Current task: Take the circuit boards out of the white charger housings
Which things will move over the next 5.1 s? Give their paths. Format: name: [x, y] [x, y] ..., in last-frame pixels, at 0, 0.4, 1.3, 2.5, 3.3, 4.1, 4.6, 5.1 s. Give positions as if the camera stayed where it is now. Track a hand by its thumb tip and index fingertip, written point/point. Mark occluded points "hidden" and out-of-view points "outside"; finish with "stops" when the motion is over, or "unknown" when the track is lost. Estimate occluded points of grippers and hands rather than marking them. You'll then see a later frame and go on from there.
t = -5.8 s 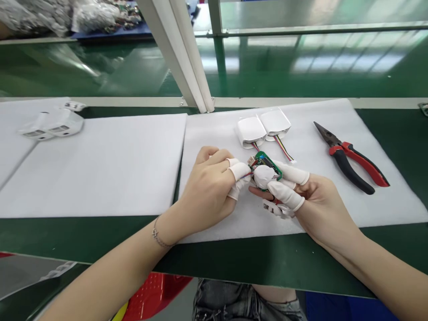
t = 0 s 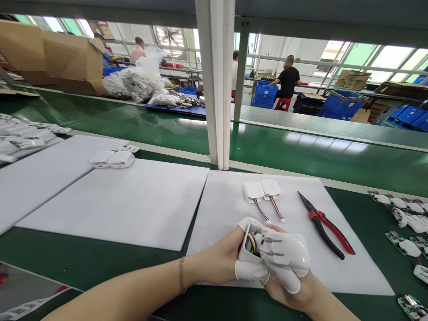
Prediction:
white charger housing: [249, 245] [238, 233] [252, 263] [251, 270] [249, 265] [247, 258] [246, 268] [244, 267]
green circuit board with wired white cap: [256, 243] [243, 233] [260, 262] [260, 265] [257, 258] [257, 256] [257, 264] [255, 264]
red and black needle-nose pliers: [321, 220] [321, 220] [310, 280] [310, 267] [294, 249] hidden hidden outside
left hand: [271, 279]/[268, 237] [245, 248]/[248, 220] [241, 260]/[256, 247] [239, 267]/[256, 246] [247, 264]/[259, 244] [251, 254]/[263, 240] [251, 259]/[265, 251] [245, 256]/[260, 247]
right hand: [260, 265]/[245, 254] [306, 242]/[300, 216] outside/[317, 295] [340, 289]/[321, 277] [321, 263]/[311, 259] unknown

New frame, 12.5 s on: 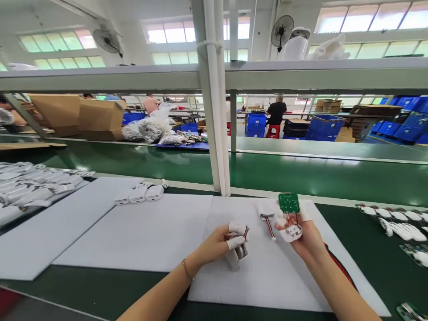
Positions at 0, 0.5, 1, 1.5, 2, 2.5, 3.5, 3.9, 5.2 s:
green circuit board with wired white cap: [288, 207] [262, 235] [263, 234] [260, 238] [255, 239] [253, 238] [253, 235] [251, 240] [259, 235]
left hand: [248, 236]/[242, 243] [237, 229]/[237, 244] [239, 231]/[234, 243] [246, 242]/[250, 240] [246, 244]/[246, 247] [244, 242]/[243, 251] [243, 244]/[241, 247] [242, 245]/[241, 253] [245, 271]/[242, 236]
right hand: [295, 199]/[281, 206] [266, 239]/[260, 222] [262, 238]/[258, 226] [251, 248]/[250, 237] [245, 246]/[242, 239] [243, 244]/[242, 233] [244, 245]/[240, 235] [245, 250]/[238, 237] [258, 238]/[257, 225]

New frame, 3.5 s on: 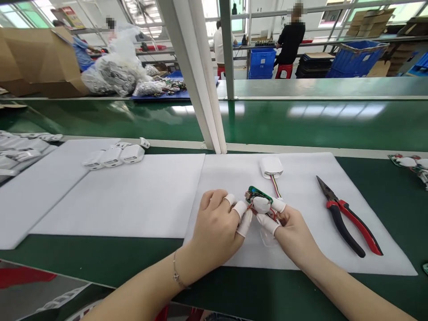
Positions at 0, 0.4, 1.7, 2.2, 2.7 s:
green circuit board with wired white cap: [259, 201] [256, 206] [268, 199] [259, 212] [253, 217]
left hand: [245, 209]/[243, 212] [244, 211]/[243, 219] [248, 237]/[244, 199] [230, 216]/[242, 197] [231, 217]/[246, 195]
right hand: [246, 213]/[241, 200] [248, 219]/[239, 202] [267, 203]/[264, 186] [268, 222]/[256, 201] [259, 225]/[246, 209]

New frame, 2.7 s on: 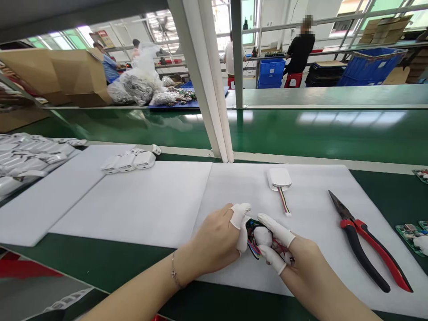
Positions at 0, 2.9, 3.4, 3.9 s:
green circuit board with wired white cap: [258, 234] hidden hidden [246, 227]
right hand: [264, 244]/[251, 224] outside outside [320, 248]/[310, 242]

